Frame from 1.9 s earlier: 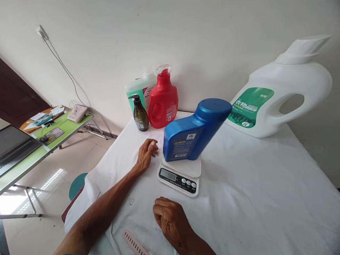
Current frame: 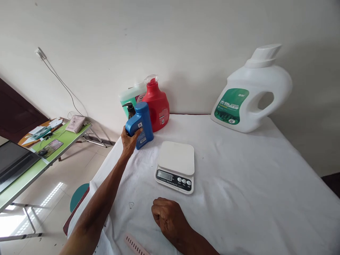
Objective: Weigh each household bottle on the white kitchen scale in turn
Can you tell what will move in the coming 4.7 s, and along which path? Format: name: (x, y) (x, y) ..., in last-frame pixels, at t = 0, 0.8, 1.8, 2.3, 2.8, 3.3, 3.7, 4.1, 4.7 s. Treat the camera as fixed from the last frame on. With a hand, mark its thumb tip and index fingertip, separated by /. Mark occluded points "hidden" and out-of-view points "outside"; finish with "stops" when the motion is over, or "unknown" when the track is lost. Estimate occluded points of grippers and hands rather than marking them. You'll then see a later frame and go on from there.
large white detergent jug: (251, 94) (251, 94) hidden (195, 109) (176, 123) (184, 122) stops
left hand: (142, 129)/(134, 127) (306, 100)/(282, 111) unknown

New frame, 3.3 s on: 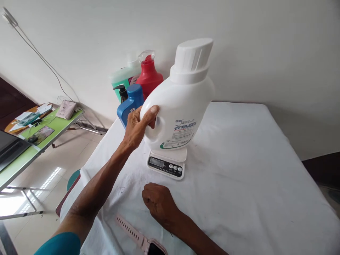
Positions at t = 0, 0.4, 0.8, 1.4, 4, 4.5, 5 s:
large white detergent jug: (180, 108) (180, 107) (180, 107) (180, 107) hidden hidden (168, 91)
left hand: (156, 106)/(150, 125) (129, 129)/(136, 138) (137, 135)/(138, 148) (141, 137)/(139, 148) unknown
right hand: (151, 203)/(153, 206) (153, 202)/(153, 207) (152, 199)/(152, 207) (152, 200)/(152, 208) (152, 196)/(153, 205) stops

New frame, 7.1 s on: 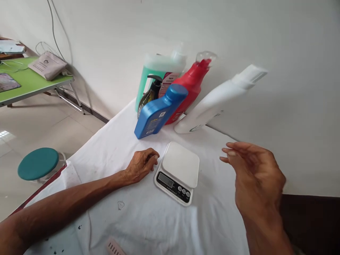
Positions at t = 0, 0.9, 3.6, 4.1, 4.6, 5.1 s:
blue motor oil bottle: (159, 113) (162, 109) (224, 152) stops
left hand: (156, 156)/(158, 160) (155, 164)/(150, 168) (162, 158)/(159, 164) stops
right hand: (229, 150)/(235, 146) (144, 117)/(174, 106) (193, 204)/(196, 194) (190, 201)/(196, 189) (190, 200)/(196, 190) (191, 200)/(198, 193)

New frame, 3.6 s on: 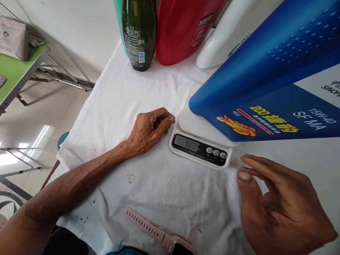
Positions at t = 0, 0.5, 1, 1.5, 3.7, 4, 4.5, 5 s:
left hand: (173, 117)/(171, 126) (173, 118)/(171, 127) (174, 120)/(174, 127) (174, 120)/(173, 127) (173, 123)/(175, 123) (173, 123)/(174, 123) (173, 124)/(175, 123) (176, 121)/(175, 120)
right hand: (231, 170)/(239, 157) (226, 166)/(237, 149) (226, 165)/(237, 150) (229, 165)/(239, 153) unknown

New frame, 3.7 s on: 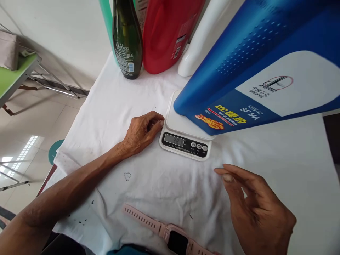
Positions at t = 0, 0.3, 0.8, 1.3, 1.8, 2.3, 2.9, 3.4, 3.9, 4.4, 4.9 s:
blue motor oil bottle: (260, 74) (260, 74) (260, 74) (260, 74) (260, 74) (260, 74) (274, 66) (273, 68) (275, 70) (272, 73) (273, 72)
left hand: (161, 123)/(164, 123) (161, 123)/(163, 123) (161, 124)/(163, 124) (164, 121)/(163, 120) (170, 105)/(162, 107) (163, 100)/(155, 94) (239, 107)/(223, 66) (234, 104)/(233, 73) (239, 100)/(226, 77) (232, 104)/(229, 77) (233, 105)/(229, 77)

